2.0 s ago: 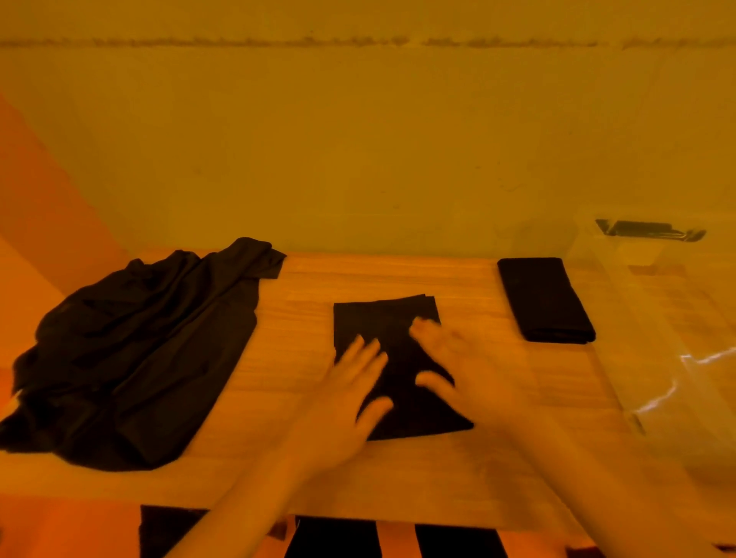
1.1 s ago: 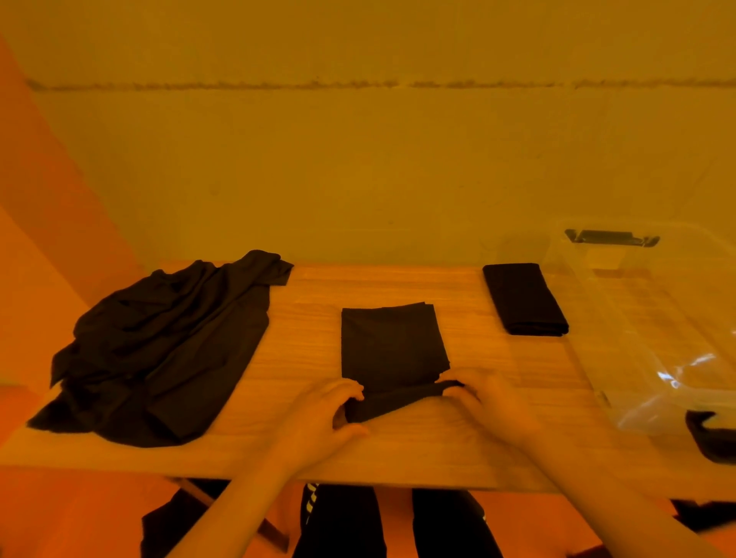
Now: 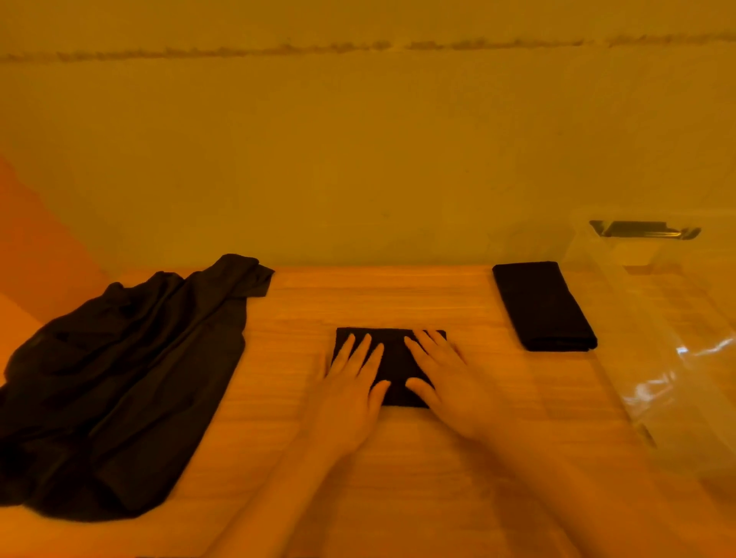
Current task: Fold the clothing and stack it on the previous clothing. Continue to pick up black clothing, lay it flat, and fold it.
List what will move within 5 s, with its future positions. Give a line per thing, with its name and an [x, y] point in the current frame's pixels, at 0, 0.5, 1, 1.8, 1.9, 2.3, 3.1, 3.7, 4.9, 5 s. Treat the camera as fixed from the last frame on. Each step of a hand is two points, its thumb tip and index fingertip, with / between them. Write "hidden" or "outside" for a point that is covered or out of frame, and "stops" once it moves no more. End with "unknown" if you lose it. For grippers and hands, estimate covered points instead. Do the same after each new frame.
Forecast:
folded black garment: [392, 366] [394, 386] [428, 357] [531, 295] [533, 293] [537, 292] [543, 297] stops
left hand: [385, 371]/[376, 334] [376, 359]/[355, 356] [413, 312]/[422, 319] [521, 262]/[510, 265] [521, 264]/[500, 262] [530, 312]/[504, 292] [563, 335]/[522, 303] [259, 358]/[241, 347] [233, 405]/[227, 387] [244, 400]/[244, 390]
right hand: [419, 383]/[405, 334] [413, 366]/[414, 354] [451, 341]/[434, 346] [548, 322]/[559, 298] [536, 310]/[542, 311] [561, 318]/[556, 297] [569, 337]/[577, 323] [321, 334]/[333, 298] [296, 331]/[289, 330] [331, 329]/[321, 329]

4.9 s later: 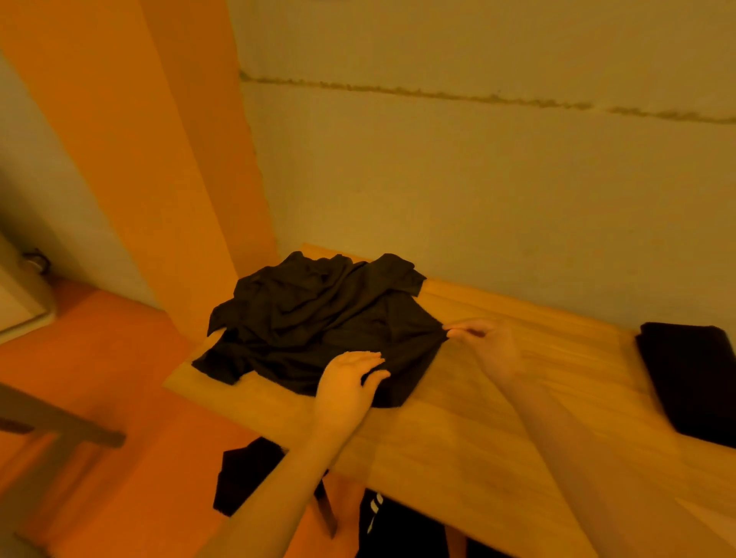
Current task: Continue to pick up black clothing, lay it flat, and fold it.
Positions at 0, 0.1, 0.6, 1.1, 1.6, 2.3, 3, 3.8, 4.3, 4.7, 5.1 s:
black V-neck tank top: [244, 474] [244, 474] [244, 474] [244, 474] [244, 474] [244, 474] [244, 474] [119, 500] [97, 422] [441, 343] [548, 362]
crumpled pile of black clothes: [322, 322] [336, 350] [550, 537] hidden hidden hidden hidden hidden hidden hidden hidden
left hand: [389, 370]/[382, 356] [399, 369]/[397, 362] [414, 385]/[395, 346] [407, 390]/[388, 353] [298, 470]/[256, 418] [174, 496]/[152, 484] [196, 529]/[180, 522] [107, 472]/[91, 496] [59, 266]/[85, 310] [452, 167]/[432, 212] [607, 214]/[612, 237]
right hand: [449, 330]/[442, 327] [480, 337]/[474, 334] [518, 370]/[516, 344] [456, 394]/[468, 356] [321, 433]/[327, 379] [218, 492]/[231, 457] [266, 510]/[259, 494] [121, 443]/[109, 456] [131, 271]/[117, 306] [513, 181]/[508, 185] [619, 245]/[629, 250]

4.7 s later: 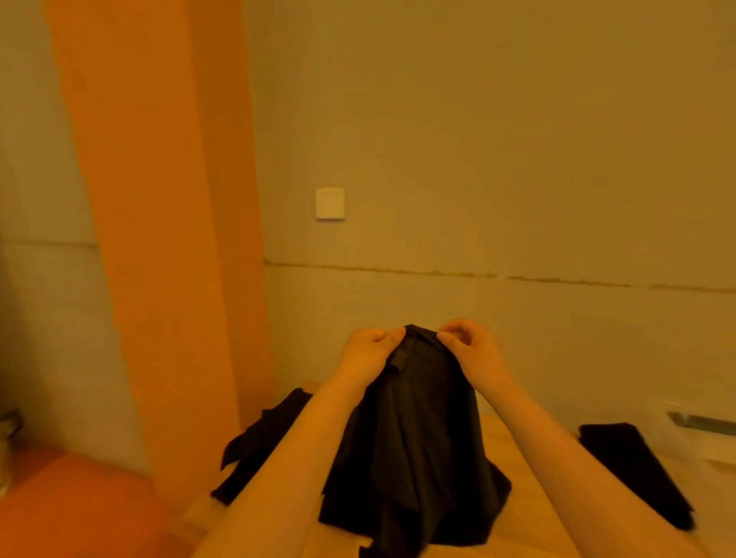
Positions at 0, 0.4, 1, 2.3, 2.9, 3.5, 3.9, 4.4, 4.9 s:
black V-neck tank top: [416, 437] [490, 452] [532, 427] [534, 372] [494, 359] [478, 391] [485, 402] [486, 387] [486, 402]
left hand: [404, 326]/[397, 349] [495, 344]/[500, 357] [535, 338]/[539, 339] [452, 250]/[457, 259] [407, 257]/[409, 270] [493, 268]/[493, 278] [482, 318]/[477, 321] [469, 310]/[470, 316] [491, 277]/[485, 288]
right hand: [437, 330]/[435, 332] [508, 361]/[509, 364] [535, 312]/[534, 317] [600, 280]/[600, 286] [616, 264]/[619, 277] [514, 285]/[500, 265] [492, 283]/[493, 286] [551, 262]/[538, 276] [518, 283]/[508, 266]

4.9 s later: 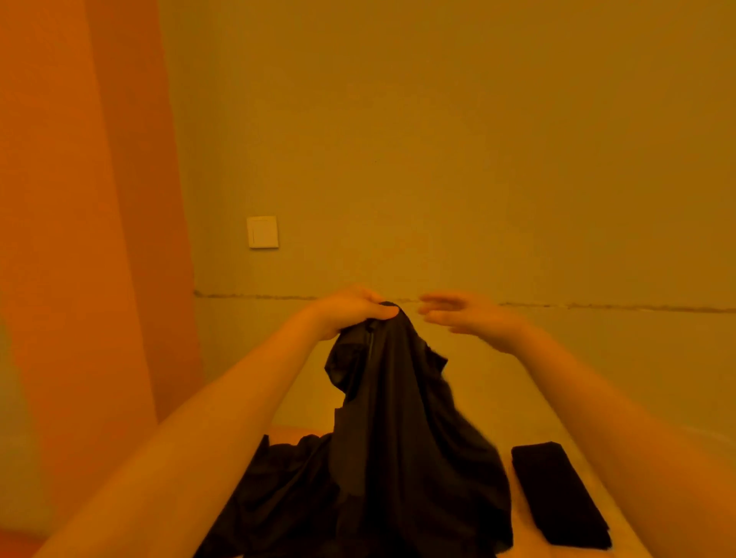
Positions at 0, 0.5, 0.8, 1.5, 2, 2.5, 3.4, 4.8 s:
black V-neck tank top: [408, 437] [402, 420] [425, 404] [463, 461] [459, 469] [448, 473] [473, 447] [461, 415]
crumpled pile of black clothes: [282, 500] [282, 500] [282, 500] [276, 495] [256, 488] [243, 490] [282, 469] [282, 469]
left hand: [398, 312]/[395, 322] [377, 359]/[382, 353] [365, 345]/[376, 347] [385, 552]/[369, 499] [280, 435]/[284, 438] [332, 523]/[337, 492] [465, 333]/[464, 340] [375, 294]/[373, 299]
right hand: [425, 317]/[418, 299] [413, 294]/[410, 302] [447, 277]/[441, 282] [462, 329]/[460, 337] [460, 348]/[457, 353] [441, 354]/[436, 353] [471, 333]/[473, 333] [548, 278]/[545, 288]

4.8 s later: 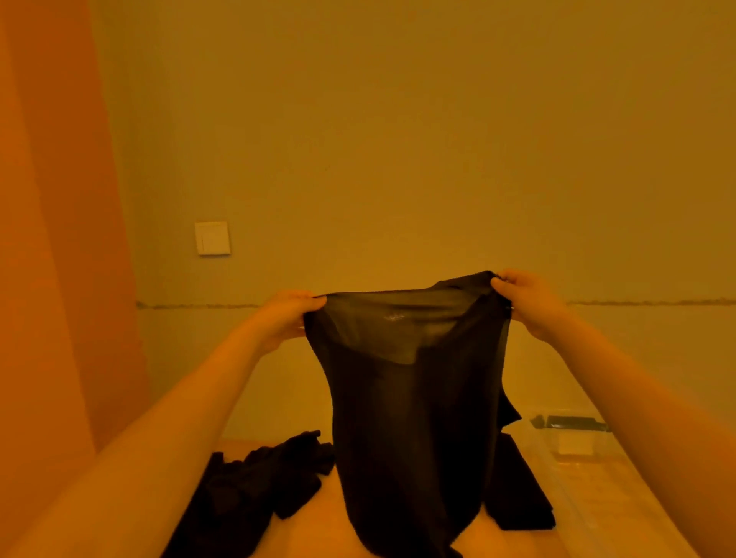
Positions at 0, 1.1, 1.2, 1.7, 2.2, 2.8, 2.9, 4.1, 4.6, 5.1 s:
black V-neck tank top: [414, 414] [394, 358] [389, 360] [393, 369] [382, 371] [373, 348] [377, 344] [395, 426] [371, 442] [383, 519]
left hand: [328, 300]/[326, 305] [298, 215]/[306, 216] [296, 222]/[296, 222] [290, 204]/[290, 212] [286, 204]/[287, 208] [285, 156]/[284, 159] [283, 154]/[277, 157] [186, 59]/[191, 67] [286, 269]/[289, 273] [321, 399]/[319, 405]
right hand: [490, 279]/[487, 289] [493, 216]/[489, 221] [498, 216]/[493, 219] [512, 199]/[494, 212] [481, 230]/[479, 236] [487, 193]/[488, 202] [496, 180]/[496, 184] [590, 91]/[599, 87] [458, 278]/[445, 283] [420, 404]/[415, 402]

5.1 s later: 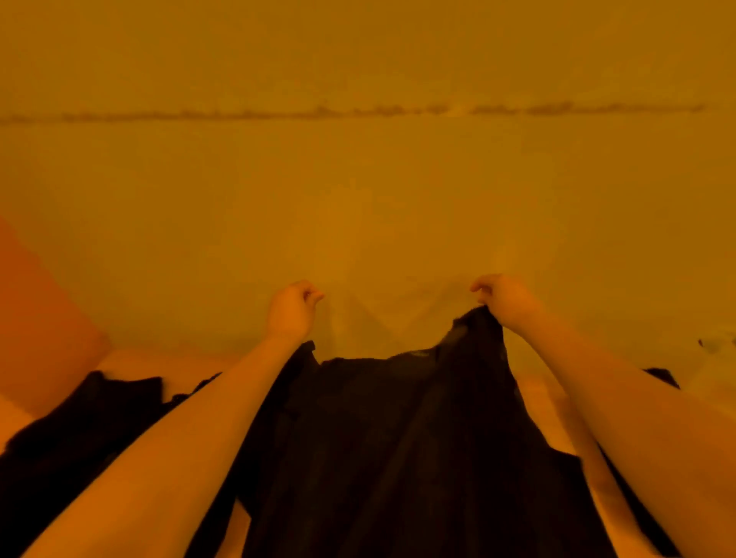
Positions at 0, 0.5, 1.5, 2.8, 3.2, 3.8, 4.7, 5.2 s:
black V-neck tank top: [420, 460] [410, 548] outside outside outside outside hidden hidden
left hand: [318, 290]/[316, 298] [320, 424]/[321, 388] [381, 425]/[370, 374] outside outside outside outside unknown
right hand: [485, 298]/[473, 293] [429, 437]/[434, 384] [461, 431]/[469, 379] outside outside unknown

